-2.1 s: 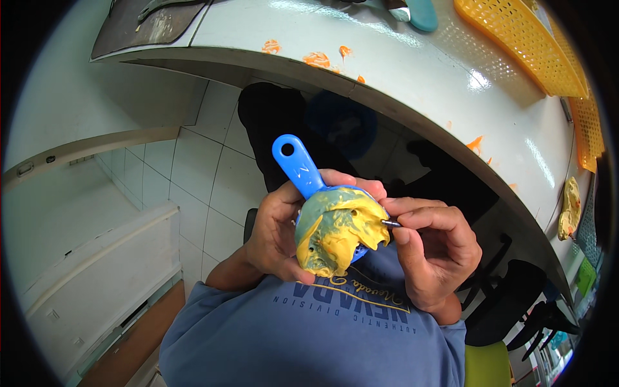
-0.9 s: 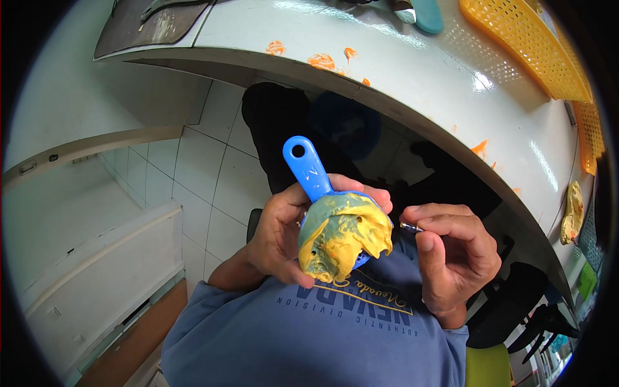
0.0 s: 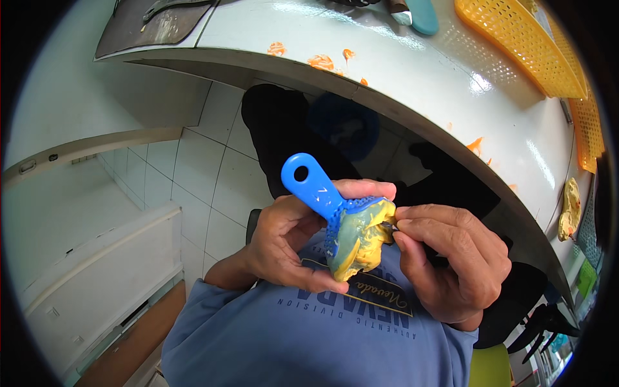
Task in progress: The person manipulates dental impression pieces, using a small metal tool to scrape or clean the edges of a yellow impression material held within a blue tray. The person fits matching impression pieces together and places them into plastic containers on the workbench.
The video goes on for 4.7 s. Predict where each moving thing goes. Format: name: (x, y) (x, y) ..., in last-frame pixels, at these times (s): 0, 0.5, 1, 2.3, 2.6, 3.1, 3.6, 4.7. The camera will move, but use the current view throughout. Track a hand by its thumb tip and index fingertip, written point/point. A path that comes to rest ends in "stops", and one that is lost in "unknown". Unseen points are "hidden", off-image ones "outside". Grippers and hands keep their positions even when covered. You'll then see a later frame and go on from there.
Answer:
blue dental tray with yellow impression: (354, 228) (359, 234) (368, 239) (403, 249) (415, 258) (426, 251) (439, 244) (538, 126)
left hand: (344, 297)/(366, 178) (351, 298)/(375, 187) (360, 301)/(385, 186) (380, 319)/(419, 196) (388, 329)/(435, 215) unknown
right hand: (398, 227)/(410, 217) (397, 229)/(409, 218) (398, 230)/(411, 216) (425, 245)/(437, 236) (436, 248)/(458, 241) (435, 259)/(448, 249) (426, 310)/(496, 224) (566, 227)/(572, 241)

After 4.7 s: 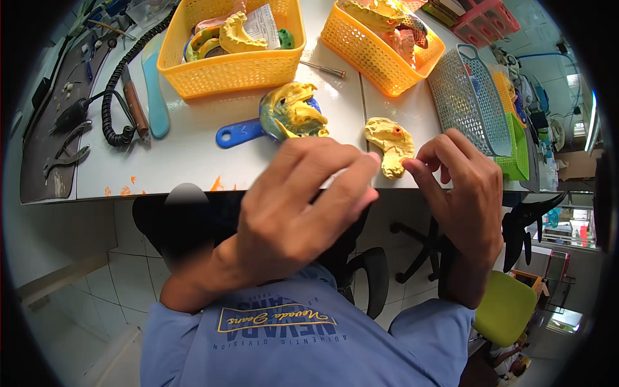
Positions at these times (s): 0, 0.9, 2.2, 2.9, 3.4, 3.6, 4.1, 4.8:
small pinkish metal implant pin: hidden hidden hidden (411, 187) (389, 191) (386, 202) (382, 201) (391, 192)
left hand: (356, 179)/(365, 149) (393, 178)/(400, 152) (394, 176)/(402, 145) (392, 189)/(402, 174) (374, 198)/(380, 173) (371, 197)/(379, 177) (370, 206)/(361, 171) (298, 159)/(274, 115)
right hand: (411, 159)/(432, 163) (415, 175)/(424, 168) (421, 177)/(418, 165) (409, 185)/(417, 174) (377, 203)/(409, 184) (377, 196)/(401, 185) (381, 200)/(398, 190) (390, 192)/(405, 184)

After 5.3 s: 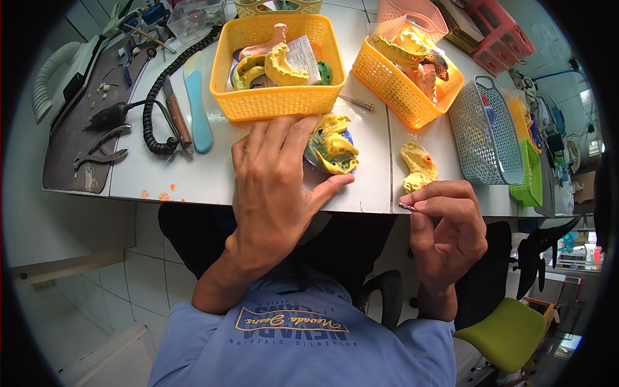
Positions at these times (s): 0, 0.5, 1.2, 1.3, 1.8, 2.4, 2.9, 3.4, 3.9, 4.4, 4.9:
blue dental tray with yellow impression: (327, 145) (298, 200) (226, 268) (218, 271) (236, 266) (234, 266) (231, 269) (235, 268) (237, 261) (204, 253) (204, 259)
small silver metal implant pin: hidden (286, 186) (223, 258) (215, 259) (234, 259) (233, 260) (231, 261) (232, 257) (238, 254) (207, 241) (204, 245)
small pinkish metal implant pin: (407, 207) (334, 252) (261, 275) (251, 279) (268, 276) (270, 276) (268, 278) (271, 278) (270, 278) (257, 277) (258, 289)
left hand: (340, 178)/(314, 112) (313, 242)/(272, 166) (232, 300)/(205, 247) (211, 296)/(196, 244) (228, 292)/(213, 256) (229, 294)/(211, 259) (225, 296)/(206, 252) (219, 283)/(214, 242) (219, 278)/(215, 236) (178, 272)/(172, 218) (172, 273)/(179, 222)
right hand: (408, 210)/(419, 201) (339, 247)/(345, 234) (262, 273)/(262, 264) (254, 277)/(255, 268) (268, 275)/(271, 267) (271, 277)/(272, 268) (269, 277)/(272, 268) (271, 277)/(274, 267) (271, 280)/(274, 270) (255, 281)/(259, 266) (257, 293)/(256, 280)

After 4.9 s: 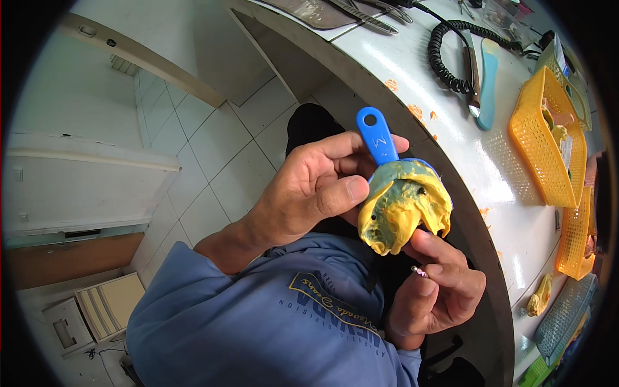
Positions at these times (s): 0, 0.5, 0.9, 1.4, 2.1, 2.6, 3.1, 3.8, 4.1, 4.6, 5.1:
blue dental tray with yellow impression: (403, 199) (403, 201) (401, 199) (402, 197) (402, 195) (403, 193) (403, 193) (406, 196) (409, 195) (406, 200) (396, 233)
small silver metal implant pin: (422, 191) (419, 197) (417, 192) (416, 190) (417, 187) (417, 186) (418, 186) (420, 194) (417, 203) (411, 215) (407, 224)
small pinkish metal implant pin: (420, 272) (414, 275) (410, 264) (403, 255) (406, 253) (409, 249) (411, 246) (415, 249) (417, 248) (416, 252) (414, 268)
right hand: (411, 273)/(430, 264) (407, 273)/(426, 266) (407, 266)/(424, 258) (400, 254)/(420, 251) (401, 251)/(419, 246) (407, 248)/(420, 243) (410, 246)/(423, 242) (413, 250)/(424, 244) (415, 248)/(425, 242) (414, 253)/(424, 247) (415, 270)/(423, 266)

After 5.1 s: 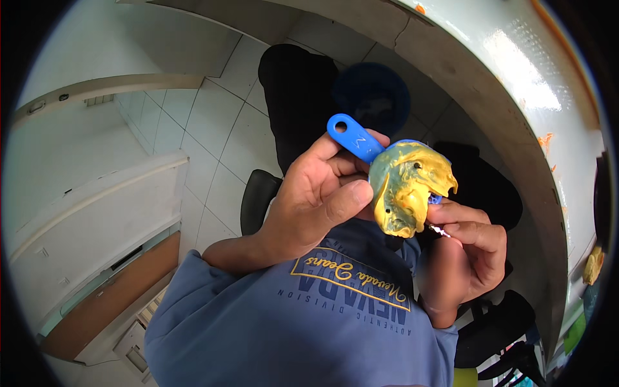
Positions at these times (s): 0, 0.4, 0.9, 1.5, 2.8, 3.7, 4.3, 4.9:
small silver metal implant pin: (418, 165) (412, 166) (408, 164) (411, 166) (409, 174) (409, 175) (409, 169) (406, 166)
small pinkish metal implant pin: (438, 230) (432, 230) (419, 232) (426, 236) (426, 236) (426, 230) (424, 225) (428, 212)
left hand: (370, 182)/(378, 130) (367, 181)/(375, 132) (363, 180)/(370, 129) (365, 180)/(372, 129) (357, 195)/(368, 130) (356, 201)/(360, 130) (360, 197)/(360, 129) (361, 190)/(361, 129)
right hand: (439, 235)/(452, 225) (432, 232)/(444, 222) (414, 230)/(432, 224) (421, 236)/(439, 227) (427, 236)/(442, 231) (426, 227)/(440, 222) (422, 224)/(437, 216) (438, 213)/(439, 206)

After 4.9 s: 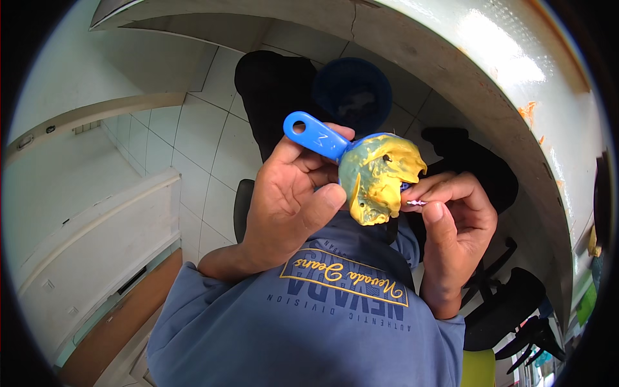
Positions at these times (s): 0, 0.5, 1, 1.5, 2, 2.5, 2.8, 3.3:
blue dental tray with yellow impression: (375, 173) (376, 171) (381, 182) (380, 179) (379, 177) (397, 186) stops
small silver metal implant pin: (386, 158) (386, 156) (390, 177) (391, 170) (387, 167) (408, 173) (413, 172) (414, 177)
small pinkish metal implant pin: (415, 203) (414, 201) (418, 231) (414, 223) (416, 233) (429, 236) (434, 234) (435, 230)
left hand: (341, 189)/(337, 125) (341, 186)/(338, 125) (337, 201)/(342, 131) (339, 197)/(340, 129) (338, 187)/(348, 126) (359, 196)/(362, 129) (367, 199)/(367, 132) (370, 189)/(373, 131)
right hand: (426, 203)/(426, 195) (424, 201)/(424, 195) (419, 229)/(431, 216) (416, 222)/(428, 212) (414, 231)/(428, 222) (430, 236)/(441, 226) (438, 233)/(446, 225) (440, 233)/(451, 224)

